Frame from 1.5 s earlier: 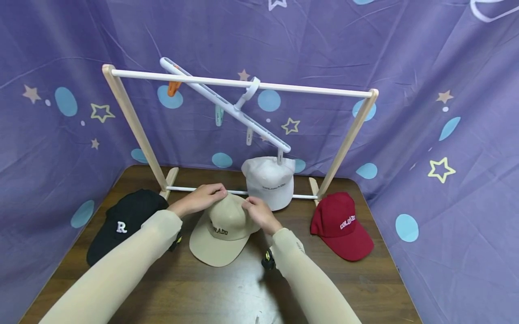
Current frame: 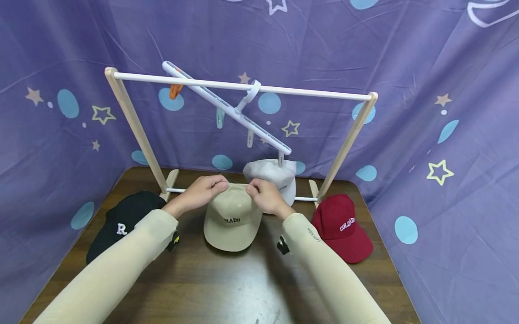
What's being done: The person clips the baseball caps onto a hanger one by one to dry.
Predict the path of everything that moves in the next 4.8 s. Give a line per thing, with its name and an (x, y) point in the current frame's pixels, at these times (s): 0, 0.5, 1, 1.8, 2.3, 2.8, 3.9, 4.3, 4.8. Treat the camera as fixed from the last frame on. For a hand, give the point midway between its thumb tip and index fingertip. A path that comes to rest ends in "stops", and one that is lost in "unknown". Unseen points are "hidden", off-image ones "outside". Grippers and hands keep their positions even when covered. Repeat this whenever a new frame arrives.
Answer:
beige baseball cap: (233, 217) (234, 205) (235, 196) (237, 187) (237, 183) (238, 181) (241, 181) stops
left hand: (223, 185) (224, 173) (225, 162) (227, 153) (228, 148) (230, 147) (233, 148) stops
right hand: (242, 190) (244, 178) (245, 168) (246, 159) (246, 155) (247, 154) (243, 129) stops

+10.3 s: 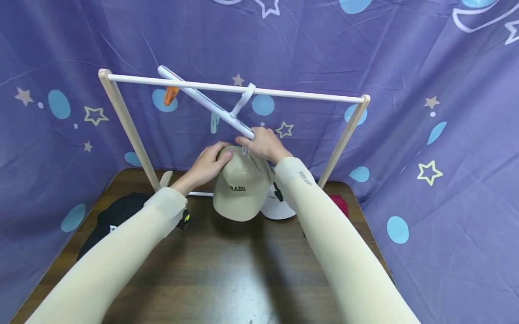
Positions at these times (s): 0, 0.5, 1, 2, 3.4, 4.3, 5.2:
beige baseball cap: (242, 184) (238, 179) (244, 168) stops
black baseball cap: (114, 219) (114, 219) (114, 219) (114, 219) (131, 228) hidden hidden
left hand: (227, 150) (218, 148) (212, 152) (161, 175) (127, 189) unknown
right hand: (237, 141) (237, 142) (247, 135) (228, 175) (215, 212) (211, 217) (212, 220)

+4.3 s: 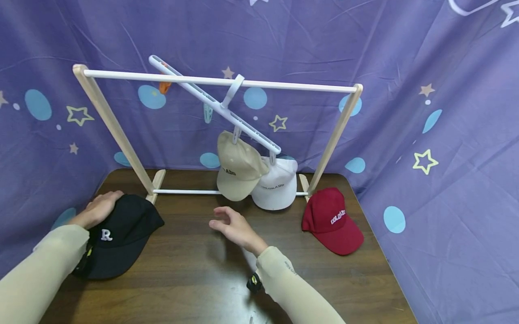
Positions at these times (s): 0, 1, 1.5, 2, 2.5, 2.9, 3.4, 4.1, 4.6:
black baseball cap: hidden hidden (127, 241) (131, 241) (137, 238) (140, 235) (144, 232) stops
right hand: (206, 216) (207, 219) (205, 220) (204, 219) (204, 216) (201, 211) (194, 205) (178, 189) (183, 189)

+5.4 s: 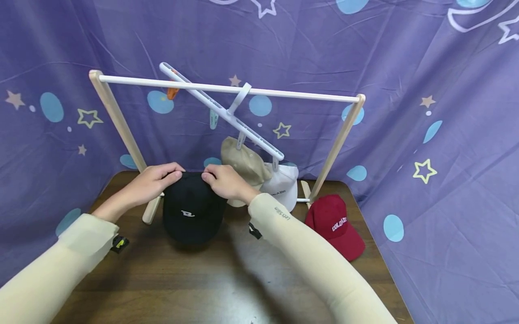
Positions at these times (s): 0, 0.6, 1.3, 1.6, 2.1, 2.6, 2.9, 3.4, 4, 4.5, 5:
black baseball cap: (194, 208) (200, 194) (206, 179) (210, 174) (212, 169) (211, 170) (210, 171) (212, 172) (215, 175) (210, 177) (210, 179)
left hand: (178, 174) (181, 161) (188, 143) (190, 138) (195, 133) (198, 133) (197, 135) (196, 138) (198, 140) stops
right hand: (197, 177) (204, 163) (210, 149) (212, 144) (215, 142) (212, 122) (199, 108) (196, 106) (199, 115) (200, 121) (199, 124)

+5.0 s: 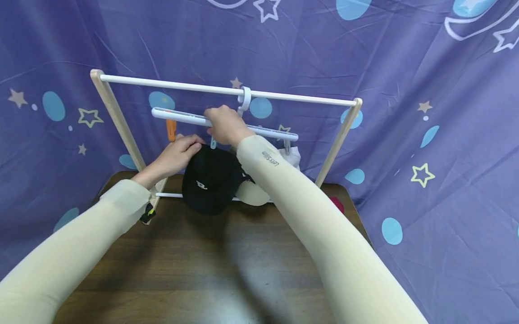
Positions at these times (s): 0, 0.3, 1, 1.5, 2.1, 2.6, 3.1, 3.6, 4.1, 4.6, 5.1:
black baseball cap: (211, 180) (212, 180) (216, 181) (218, 180) (221, 181) (220, 181) (223, 180) (222, 183) (224, 181) (226, 173) (226, 173)
white clip hanger: (228, 125) (229, 126) (232, 127) (234, 127) (237, 129) (237, 129) (238, 129) (233, 128) stops
left hand: (197, 144) (198, 144) (201, 142) (202, 140) (202, 144) (202, 142) (203, 143) (202, 145) (193, 146) (193, 156) (211, 176)
right hand: (201, 125) (203, 126) (205, 128) (206, 129) (207, 131) (208, 132) (210, 134) (206, 128) (229, 134) (260, 153) (290, 166)

